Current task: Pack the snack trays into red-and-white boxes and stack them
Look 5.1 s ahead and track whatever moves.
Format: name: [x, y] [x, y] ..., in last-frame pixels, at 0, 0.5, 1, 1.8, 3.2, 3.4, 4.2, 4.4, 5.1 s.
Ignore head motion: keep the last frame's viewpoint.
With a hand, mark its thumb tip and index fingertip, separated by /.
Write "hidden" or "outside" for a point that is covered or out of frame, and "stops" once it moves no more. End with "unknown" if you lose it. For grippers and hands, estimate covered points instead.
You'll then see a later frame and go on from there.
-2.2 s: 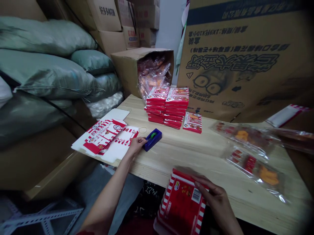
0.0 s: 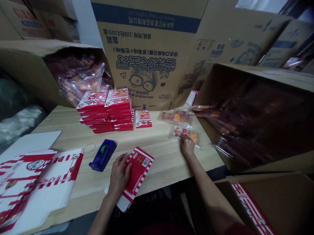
red-and-white snack box: [135, 174] [125, 178] [125, 178] [134, 174] [142, 171] [142, 173] [143, 181] [140, 185] [142, 166]
clear-wrapped snack tray: [185, 134] [146, 171] [99, 198] outside [79, 203] [86, 213] [107, 195] [112, 192] [141, 157]
left hand: [131, 163]/[130, 156] [134, 169]/[138, 166] [68, 204]/[87, 190] outside [70, 207]/[78, 194] [76, 206]/[84, 194] [101, 195]/[105, 188] [114, 190]/[116, 185] [132, 180]/[114, 156]
right hand: [182, 139]/[179, 136] [150, 192]/[140, 186] [129, 181]/[115, 180] [138, 195]/[114, 174] [139, 189]/[125, 161] [141, 193]/[124, 165] [138, 198]/[125, 168] [133, 202]/[120, 172] [131, 179]/[160, 153]

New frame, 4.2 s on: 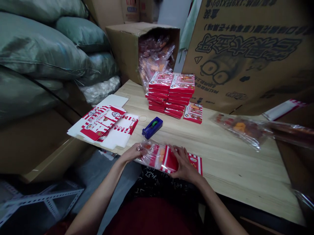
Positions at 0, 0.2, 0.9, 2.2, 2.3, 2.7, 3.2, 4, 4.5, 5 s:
red-and-white snack box: [182, 164] [179, 165] [193, 151] [193, 158] [192, 159] [190, 182] [177, 198] [176, 196] [176, 194] [176, 192]
clear-wrapped snack tray: [154, 155] [157, 156] [193, 144] [193, 154] [192, 155] [192, 163] [179, 173] hidden hidden hidden
left hand: [150, 153]/[151, 150] [159, 156]/[159, 153] [189, 156]/[183, 130] [181, 147]/[186, 141] [182, 148]/[187, 145] [181, 154]/[187, 151] [168, 170]/[174, 166] [172, 166]/[176, 167] [176, 165]/[180, 165] [173, 165]/[176, 167]
right hand: [170, 173]/[169, 145] [166, 173]/[166, 146] [176, 156]/[222, 150] [205, 156]/[205, 154] [206, 155]/[205, 151] [207, 163]/[200, 156] [191, 176]/[189, 171] [189, 173]/[185, 175] [185, 169]/[181, 165] [187, 171]/[180, 168]

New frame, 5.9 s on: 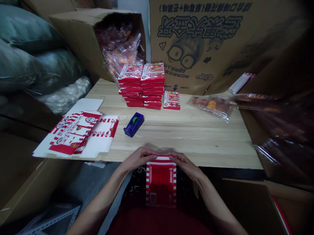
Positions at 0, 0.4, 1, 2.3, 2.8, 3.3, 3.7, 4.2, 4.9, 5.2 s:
red-and-white snack box: [161, 182] [160, 182] [160, 182] [170, 142] [168, 142] [174, 142] [173, 142] [180, 121] [173, 96] [172, 98]
left hand: [159, 158]/[165, 157] [160, 159]/[162, 160] [158, 160]/[160, 160] [130, 124]/[130, 127] [131, 134]/[132, 135] [175, 137]/[161, 125] [168, 138]/[162, 127] [139, 137]/[132, 126] [89, 135]/[80, 132] [83, 135]/[82, 136]
right hand: [169, 156]/[163, 156] [167, 157]/[167, 158] [169, 162]/[164, 155] [181, 141]/[178, 136] [180, 143]/[175, 140] [180, 143]/[178, 134] [181, 142]/[179, 128] [190, 122]/[182, 111] [176, 111]/[171, 103] [170, 120]/[167, 117]

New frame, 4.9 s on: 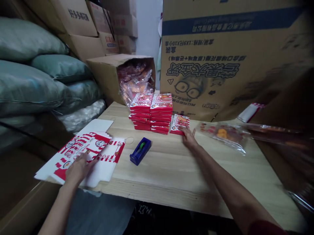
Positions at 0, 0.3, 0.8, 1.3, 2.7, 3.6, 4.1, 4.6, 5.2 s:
red-and-white snack box: [83, 155] [81, 156] [141, 180] [172, 204] [177, 214] [177, 219] [176, 224] [174, 226] outside
left hand: [94, 159]/[86, 154] [88, 159]/[87, 160] [123, 178]/[128, 170] [162, 186]/[157, 175] [174, 210]/[172, 199] [166, 198]/[165, 181] [163, 192]/[161, 177] [160, 186]/[161, 180] [159, 188]/[158, 191]
right hand: [184, 138]/[178, 129] [178, 150]/[175, 145] [171, 186]/[165, 172] [181, 202]/[173, 189] [179, 208]/[176, 192] [185, 207]/[182, 192] [174, 209]/[177, 193] [189, 195]/[184, 182] [184, 195]/[181, 191]

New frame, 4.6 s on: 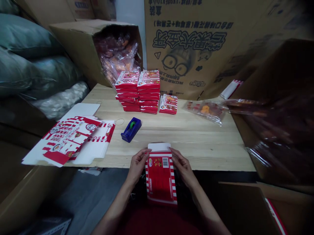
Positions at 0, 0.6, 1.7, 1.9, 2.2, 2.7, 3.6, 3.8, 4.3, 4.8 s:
red-and-white snack box: [160, 176] [160, 183] [159, 180] [159, 179] [159, 182] [159, 186] [160, 183] [159, 184] [161, 188] [161, 183]
left hand: [150, 153]/[151, 150] [149, 155]/[148, 158] [149, 149]/[149, 141] [147, 149]/[151, 145] [148, 157]/[152, 149] [149, 160]/[154, 158] [153, 154]/[157, 156] [152, 157]/[157, 156] [152, 165]/[157, 158] [143, 149]/[145, 143]
right hand: [173, 156]/[170, 148] [169, 157]/[167, 155] [168, 151]/[171, 150] unknown

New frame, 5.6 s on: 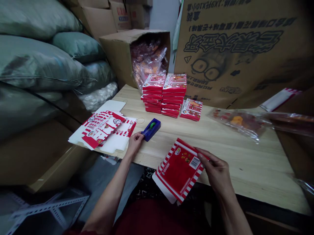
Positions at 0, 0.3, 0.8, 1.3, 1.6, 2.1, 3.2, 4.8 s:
red-and-white snack box: [180, 170] [181, 152] [179, 154] [181, 159] [181, 156] [179, 150] [187, 153] [182, 159]
clear-wrapped snack tray: [236, 121] [236, 121] [236, 121] [236, 121] [236, 121] [236, 121] [198, 148] [150, 159]
left hand: [144, 134]/[142, 138] [152, 138]/[153, 137] [177, 148]/[162, 132] [169, 150]/[170, 153] [172, 148]/[173, 144] [175, 155]/[180, 144] [190, 151]/[195, 132] [144, 160]/[145, 158]
right hand: [198, 154]/[195, 149] [195, 153]/[192, 146] [188, 162]/[183, 155] [205, 151]/[204, 148] [202, 153]/[199, 151] [235, 137]/[238, 131] [219, 147]/[210, 146] [177, 173]/[171, 145]

